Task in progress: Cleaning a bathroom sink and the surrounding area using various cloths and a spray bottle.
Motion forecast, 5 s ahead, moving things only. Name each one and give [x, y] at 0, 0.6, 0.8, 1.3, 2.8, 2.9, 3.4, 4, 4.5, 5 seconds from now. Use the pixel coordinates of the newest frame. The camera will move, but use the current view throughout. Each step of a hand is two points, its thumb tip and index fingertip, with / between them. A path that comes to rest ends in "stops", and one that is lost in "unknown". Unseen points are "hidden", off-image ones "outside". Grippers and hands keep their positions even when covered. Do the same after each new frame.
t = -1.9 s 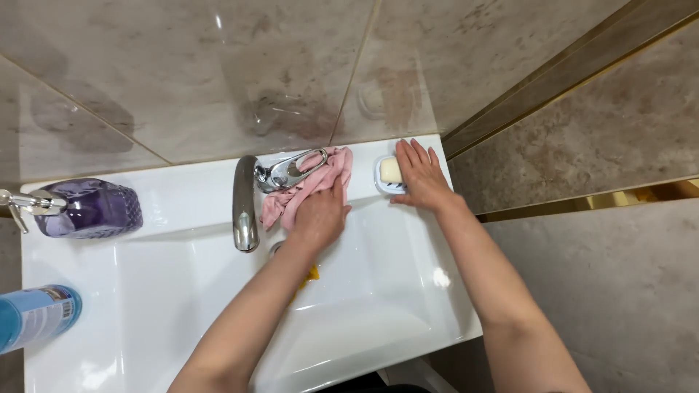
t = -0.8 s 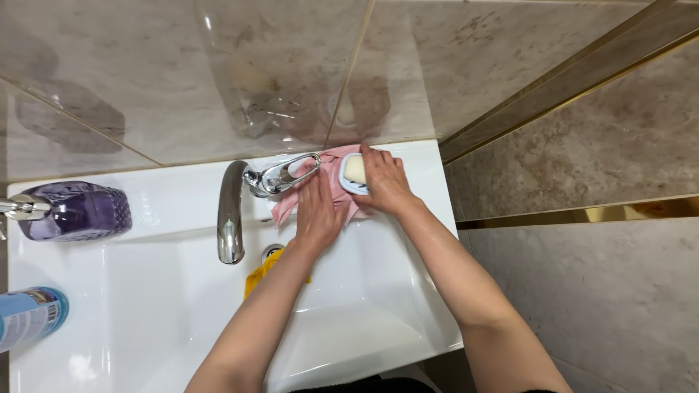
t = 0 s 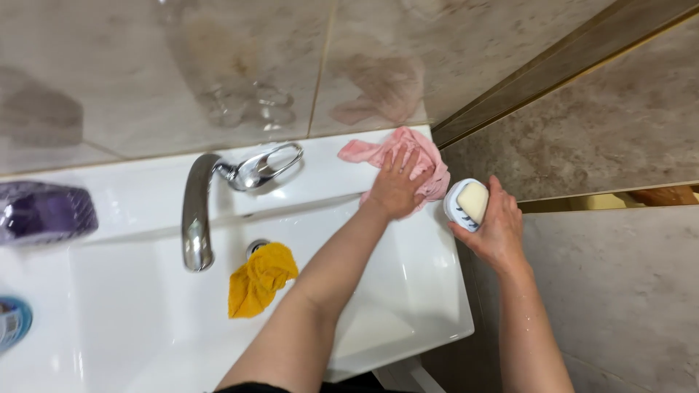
pink cloth: [402, 164] [287, 187] [256, 203] [183, 218] [241, 260] [209, 258] [210, 168] [246, 163] [273, 209] [273, 147]
soap dish with bar of soap: [467, 204] [333, 155] [319, 151] [329, 161] stops
left hand: [421, 196]/[428, 166] [279, 206]/[287, 181] [249, 217]/[259, 196] [182, 239]/[179, 201] [198, 294]/[191, 253] [208, 262]/[212, 233] [220, 192]/[213, 162] [231, 159]/[217, 138] [268, 242]/[266, 210] [179, 260]/[181, 243]
right hand: [452, 228]/[494, 177] [340, 182]/[347, 121] [325, 180]/[330, 118] [275, 246]/[288, 209] [254, 256]/[234, 244] [246, 263]/[225, 250] [322, 305]/[301, 301] [358, 285]/[337, 289] [266, 213]/[269, 194] [253, 142]/[262, 139]

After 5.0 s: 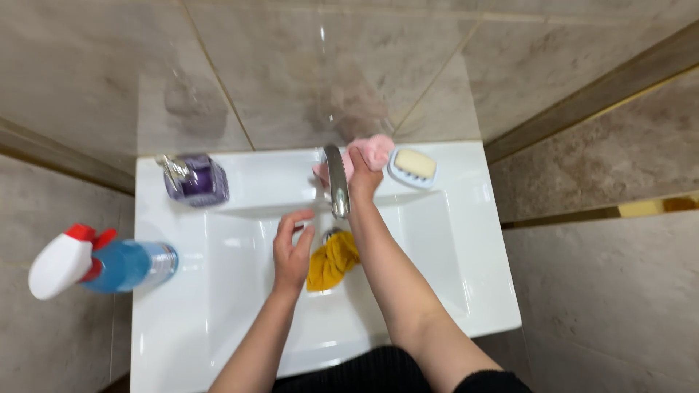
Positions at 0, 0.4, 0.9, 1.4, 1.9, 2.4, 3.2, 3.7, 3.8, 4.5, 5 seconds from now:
pink cloth: [366, 154] [371, 157] [338, 142] [332, 221] [319, 274] [290, 313] [291, 319] [263, 271] [244, 240] [240, 209] [253, 312]
soap dish with bar of soap: [413, 167] [413, 167] [413, 167] [413, 167] [413, 167] [413, 167] [409, 166] [409, 168] [409, 171] [327, 223] [233, 170]
purple soap dispenser: [196, 180] [196, 180] [196, 180] [196, 180] [196, 180] [196, 180] [196, 180] [196, 180] [196, 180] [201, 172] [228, 271]
left hand: [309, 228]/[310, 216] [298, 255]/[304, 247] [310, 267]/[316, 264] [303, 271]/[314, 244] [304, 275]/[319, 268] [277, 299]/[288, 276] [278, 302]/[287, 281] [245, 245]/[235, 234] [235, 214]/[194, 208] [231, 181]/[178, 185] [255, 285]/[204, 273]
right hand: [353, 149]/[357, 148] [329, 165]/[343, 167] [341, 134]/[339, 130] [313, 240]/[318, 222] [338, 294]/[337, 299] [321, 306]/[325, 289] [423, 189]/[422, 142] [418, 190]/[414, 142] [422, 194]/[419, 146] [348, 242]/[332, 198] [261, 191]/[241, 140]

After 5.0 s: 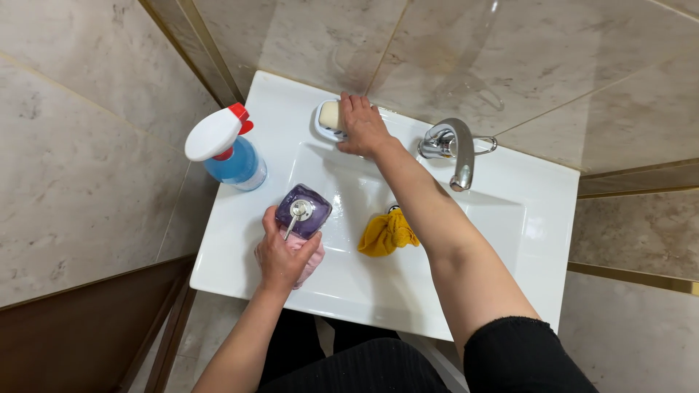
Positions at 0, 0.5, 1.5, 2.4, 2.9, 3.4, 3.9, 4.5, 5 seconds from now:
pink cloth: [309, 258] [340, 247] [430, 254] [412, 258] [426, 251] [442, 271] [425, 314] outside outside
purple soap dispenser: [303, 212] [351, 209] [519, 183] [520, 181] [530, 172] stops
left hand: [319, 234]/[277, 205] [357, 235]/[324, 197] [447, 251]/[424, 215] [429, 251]/[409, 224] [415, 228]/[427, 226] [442, 261]/[435, 242] [423, 292]/[429, 281] outside outside
right hand: [342, 149]/[345, 93] [357, 243]/[376, 194] [509, 193]/[552, 175] [508, 199]/[560, 183] [433, 253]/[439, 232] [464, 272]/[459, 265] [446, 336]/[448, 307] outside outside

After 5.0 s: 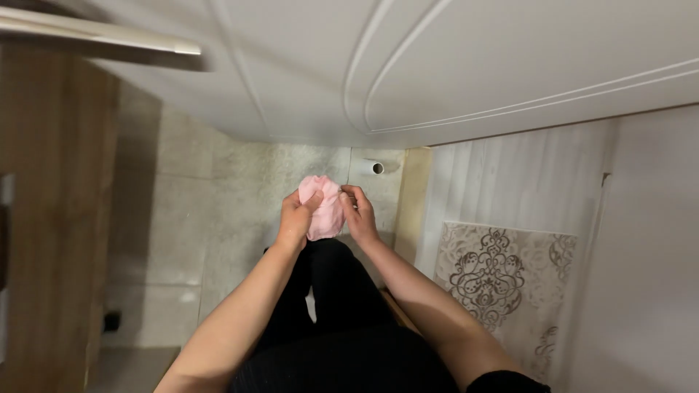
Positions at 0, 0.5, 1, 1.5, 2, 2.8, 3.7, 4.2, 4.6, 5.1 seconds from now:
pink cloth: [322, 205] [331, 188] [328, 208] outside hidden hidden hidden hidden hidden hidden
white paper towel roll: [372, 168] [372, 168] [323, 160] hidden hidden hidden hidden hidden hidden hidden
left hand: [319, 193]/[324, 187] [327, 176]/[330, 174] [333, 209]/[328, 175] unknown
right hand: [343, 194]/[341, 189] [362, 173]/[370, 163] [365, 164]/[360, 167] unknown

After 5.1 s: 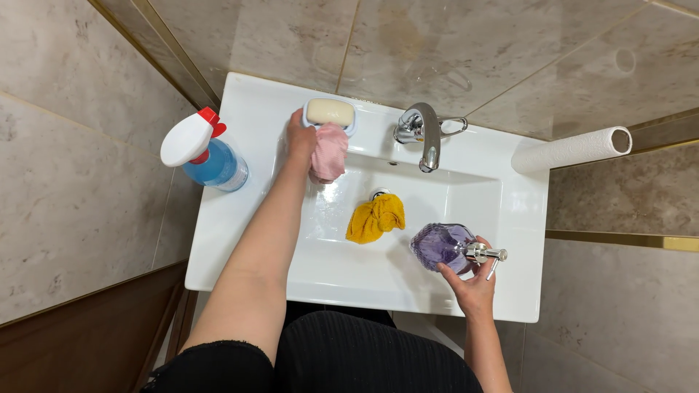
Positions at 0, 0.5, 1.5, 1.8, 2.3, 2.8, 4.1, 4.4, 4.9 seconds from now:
pink cloth: [329, 152] [342, 160] [342, 158] [342, 159] [325, 202] [305, 229] [270, 148] [255, 240] [237, 266]
soap dish with bar of soap: [330, 115] [344, 122] [346, 121] [346, 122] [351, 117] stops
purple soap dispenser: [446, 249] [434, 252] [432, 255] [431, 256] [368, 187] [268, 91] [270, 97] stops
blue spray bottle: [211, 162] [211, 162] [211, 162] [211, 162] [211, 162] [211, 162] [220, 157] [192, 169] [190, 181]
left hand: [310, 131]/[302, 108] [324, 138]/[318, 115] [326, 134]/[317, 117] [327, 135]/[318, 118] [314, 174]/[316, 174] [295, 196]/[300, 198] [237, 162]/[187, 135] [196, 169]/[165, 147] [200, 185]/[168, 164]
right hand: [438, 266]/[475, 239] [428, 272]/[465, 240] [424, 275]/[459, 242] [423, 277]/[458, 244] [364, 210]/[384, 163] [278, 116]/[267, 58] [266, 175]/[265, 141] [262, 258]/[244, 226] [246, 293]/[225, 266]

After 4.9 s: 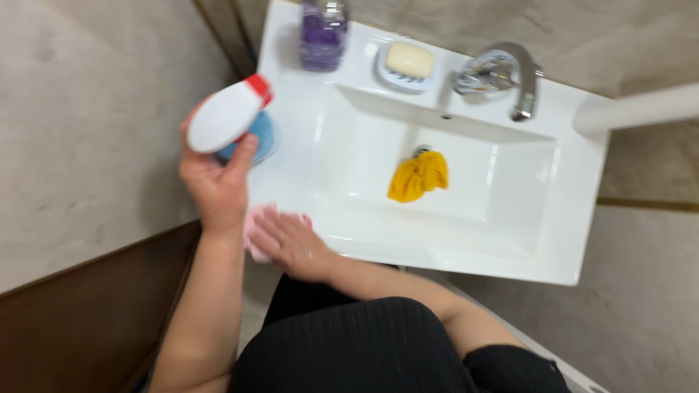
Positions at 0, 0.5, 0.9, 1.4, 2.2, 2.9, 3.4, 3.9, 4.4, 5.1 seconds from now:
pink cloth: [268, 230] [461, 273] [582, 306] [572, 292] [564, 225] [425, 246] [615, 280] [627, 262] stops
blue spray bottle: [240, 133] [247, 150] [242, 154] stops
left hand: [253, 139]/[219, 111] [246, 146]/[224, 128] [215, 227]/[206, 229] [343, 251]/[333, 229] [400, 241]/[395, 223] [369, 248]/[371, 235] [389, 225]/[388, 218] [418, 201]/[417, 198] [404, 201]/[402, 198] [437, 161]/[433, 162]
right hand: [278, 258]/[259, 230] [449, 280]/[450, 264] [529, 289]/[560, 281] [518, 263]/[556, 267] [517, 227]/[523, 201] [404, 242]/[411, 233] [604, 262]/[591, 269] [523, 212]/[537, 201] [473, 175]/[490, 165] [506, 86]/[493, 92]

